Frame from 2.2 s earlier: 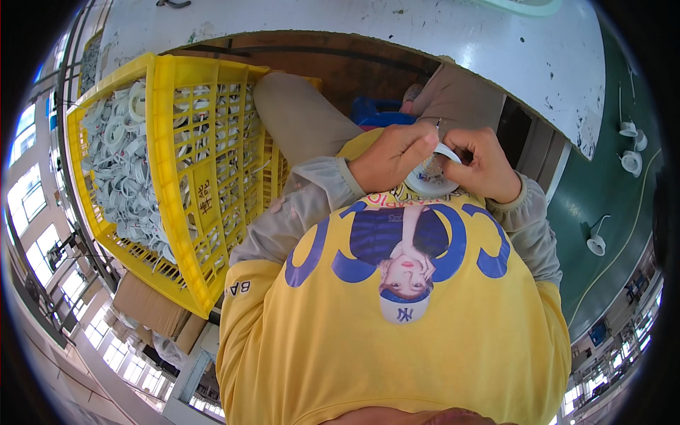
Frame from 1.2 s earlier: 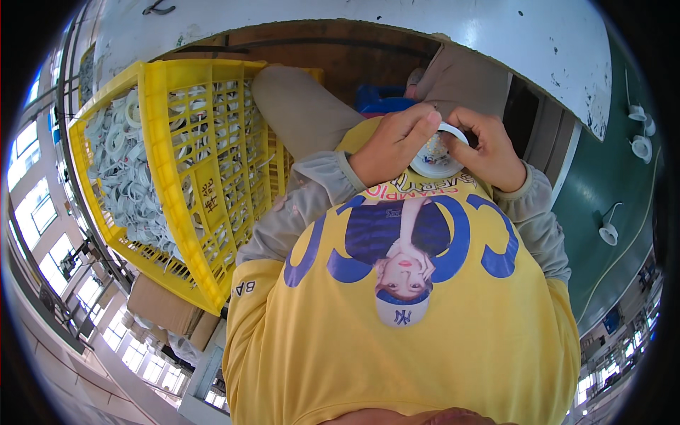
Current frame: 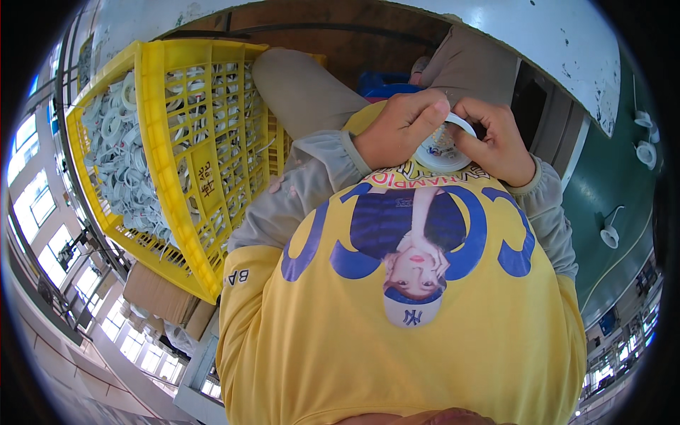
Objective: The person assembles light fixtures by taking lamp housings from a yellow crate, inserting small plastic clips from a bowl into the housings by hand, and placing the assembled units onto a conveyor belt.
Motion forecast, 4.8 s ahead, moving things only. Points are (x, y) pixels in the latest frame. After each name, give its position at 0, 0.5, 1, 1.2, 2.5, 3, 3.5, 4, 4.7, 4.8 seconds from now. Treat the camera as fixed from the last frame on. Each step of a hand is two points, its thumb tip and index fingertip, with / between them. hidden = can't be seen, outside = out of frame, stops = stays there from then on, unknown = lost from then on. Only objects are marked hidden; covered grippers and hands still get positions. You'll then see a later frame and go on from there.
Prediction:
round white lamp housing with wire: (445, 143) (448, 143) (449, 141) (447, 139) (428, 124) (419, 109) (152, 95) hidden hidden hidden
round white lamp housing with wire: (610, 237) (610, 237) (610, 237) (610, 237) (610, 237) (610, 237) (610, 237) hidden (455, 98) (456, 90)
left hand: (446, 109)/(443, 122) (448, 109)/(441, 122) (450, 110)/(443, 119) (446, 104)/(441, 116) (407, 90)/(435, 106) (397, 79)/(416, 87) (122, 132)/(132, 91) (114, 129)/(113, 129) (463, 92)/(470, 76) (464, 85)/(469, 72)
right hand: (454, 133)/(460, 128) (454, 133)/(459, 127) (457, 133)/(459, 126) (455, 133)/(458, 126) (454, 120)/(452, 105) (441, 137)/(451, 110) (601, 252)/(610, 241) (640, 182)/(645, 172) unknown

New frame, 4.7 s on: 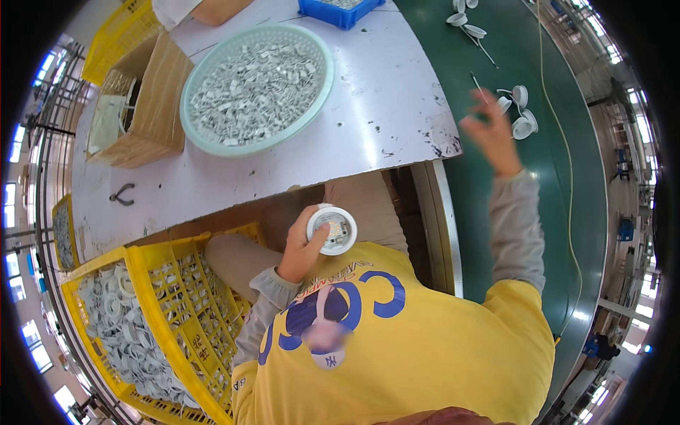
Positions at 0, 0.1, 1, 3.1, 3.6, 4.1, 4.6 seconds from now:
round white lamp housing with wire: (331, 231) (331, 224) (337, 220) (293, 235) (264, 246) (279, 248) (302, 236)
bunch of three white lamp housings: (516, 110) (516, 110) (508, 109) hidden (376, 80) stops
small white plastic clip: hidden hidden hidden hidden (319, 185) (336, 196) (329, 198)
left hand: (329, 227)/(330, 212) (329, 221)/(329, 209) (334, 216)/(333, 205) (289, 225)/(283, 211) (267, 238)/(275, 212) (274, 234)/(282, 222) (296, 233)/(294, 222)
right hand: (465, 122)/(475, 95) (515, 114)/(539, 99) (512, 105)/(510, 97) (293, 101)/(293, 94) (331, 188)/(319, 176) (345, 200)/(336, 185) (342, 201)/(332, 189)

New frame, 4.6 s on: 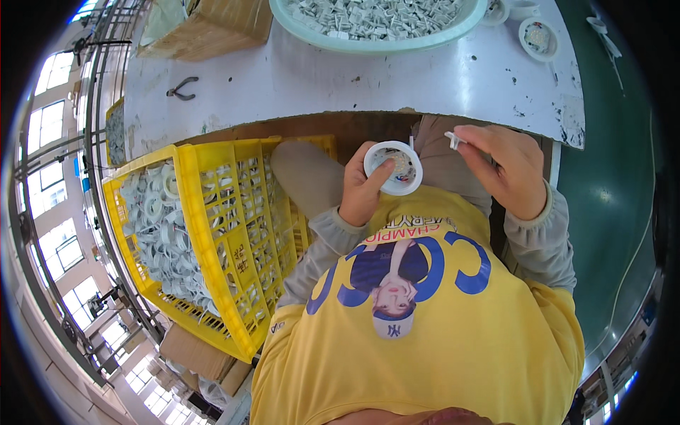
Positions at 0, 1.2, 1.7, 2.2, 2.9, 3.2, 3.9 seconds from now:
round white lamp housing with wire: (393, 168) (431, 196) (431, 196) (431, 202) (431, 201) (432, 206) (431, 212)
left hand: (390, 163)/(390, 150) (433, 186)/(430, 169) (433, 187)/(430, 170) (433, 195)/(429, 179) (430, 194)/(427, 179) (431, 197)/(428, 185) (428, 194)/(426, 189)
right hand: (466, 148)/(463, 130) (443, 174)/(436, 168) (444, 176)/(436, 170) (449, 182)/(439, 169) (441, 193)/(442, 186) (443, 197)/(449, 192) (440, 204)/(449, 199)

